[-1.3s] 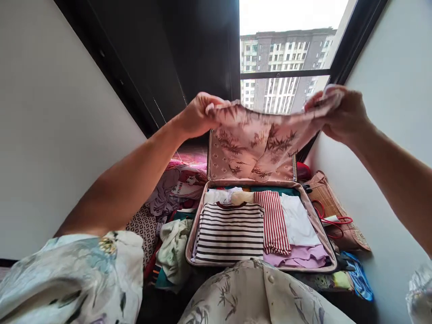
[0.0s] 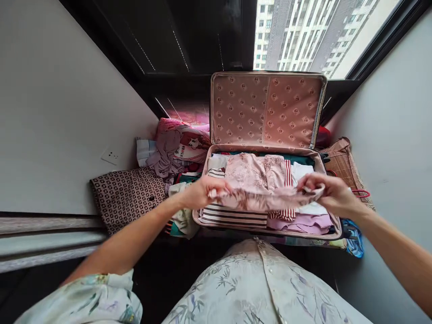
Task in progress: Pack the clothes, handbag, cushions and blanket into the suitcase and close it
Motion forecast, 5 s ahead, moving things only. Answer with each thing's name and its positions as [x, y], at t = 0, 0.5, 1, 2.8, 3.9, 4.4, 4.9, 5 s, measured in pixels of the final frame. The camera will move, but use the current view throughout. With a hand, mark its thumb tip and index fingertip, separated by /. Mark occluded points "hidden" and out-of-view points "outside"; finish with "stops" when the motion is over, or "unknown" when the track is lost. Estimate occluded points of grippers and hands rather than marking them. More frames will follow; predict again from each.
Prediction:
pink bamboo-print blouse: [257, 184] [382, 38] [302, 146] [231, 120] [266, 214] [242, 187] stops

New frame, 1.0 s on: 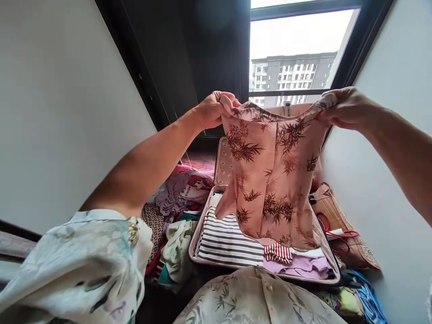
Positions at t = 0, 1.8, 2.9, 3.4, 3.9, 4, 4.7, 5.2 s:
pink bamboo-print blouse: [272, 176] [231, 160] [257, 236] [240, 223] [239, 220] [240, 220] [237, 206] [233, 211]
left hand: [245, 113]/[226, 105] [226, 131]/[209, 127] [269, 280]/[253, 275] unknown
right hand: [311, 108]/[320, 105] [251, 121]/[262, 120] [292, 237]/[288, 233] [245, 200]/[247, 200] [245, 209]/[248, 206] [245, 208]/[247, 205] [252, 202]/[254, 201] [257, 215]/[253, 213]

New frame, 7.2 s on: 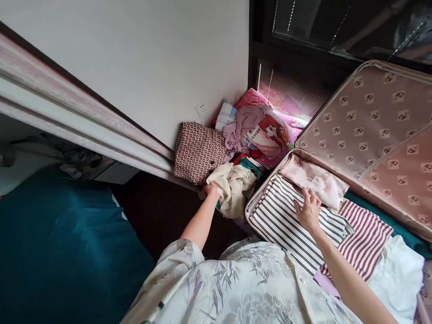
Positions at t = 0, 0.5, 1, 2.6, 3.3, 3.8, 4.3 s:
cream leaf-print top: hidden [231, 187] [233, 187] [223, 186] [232, 181] outside outside
right hand: [296, 200]/[303, 187] [279, 204]/[279, 191] [273, 205]/[271, 194] [239, 173]/[238, 175] [262, 164]/[263, 165] unknown

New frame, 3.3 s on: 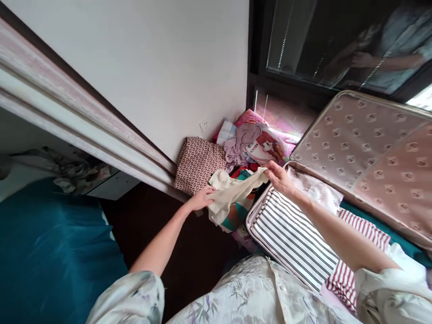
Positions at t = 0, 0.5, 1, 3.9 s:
cream leaf-print top: [233, 191] hidden hidden outside

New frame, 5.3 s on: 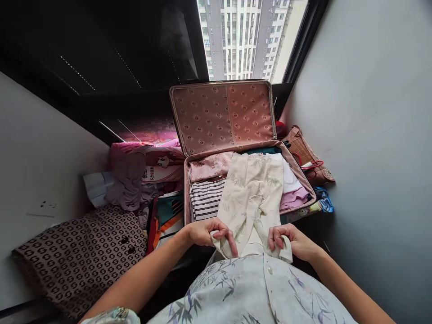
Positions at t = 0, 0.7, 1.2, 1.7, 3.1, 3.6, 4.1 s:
cream leaf-print top: [251, 200] [258, 176] [257, 176] [259, 174] [284, 192] [285, 194] [282, 194]
left hand: [225, 248]/[212, 236] [236, 164]/[231, 159] [244, 169]/[236, 169] unknown
right hand: [272, 251]/[285, 249] [280, 170]/[287, 166] [271, 179]/[275, 180] [280, 173]/[278, 168] [304, 198]/[297, 195] [296, 202]/[290, 184] [281, 202]/[274, 194]

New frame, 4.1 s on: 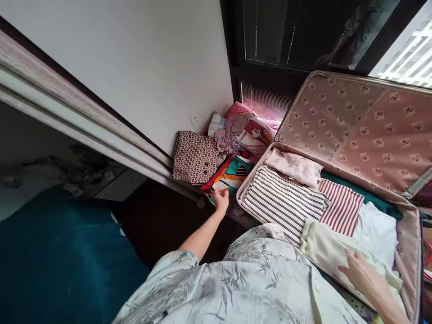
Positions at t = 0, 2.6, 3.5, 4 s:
teal, orange and white patterned garment: [231, 177] [342, 199] [349, 204] [356, 207]
left hand: [226, 192]/[222, 186] [327, 185]/[317, 172] [317, 204]/[320, 197] [225, 185]/[218, 177]
right hand: [337, 263]/[334, 247] [393, 222]/[406, 218] [355, 212]/[365, 208] [296, 199]/[303, 190]

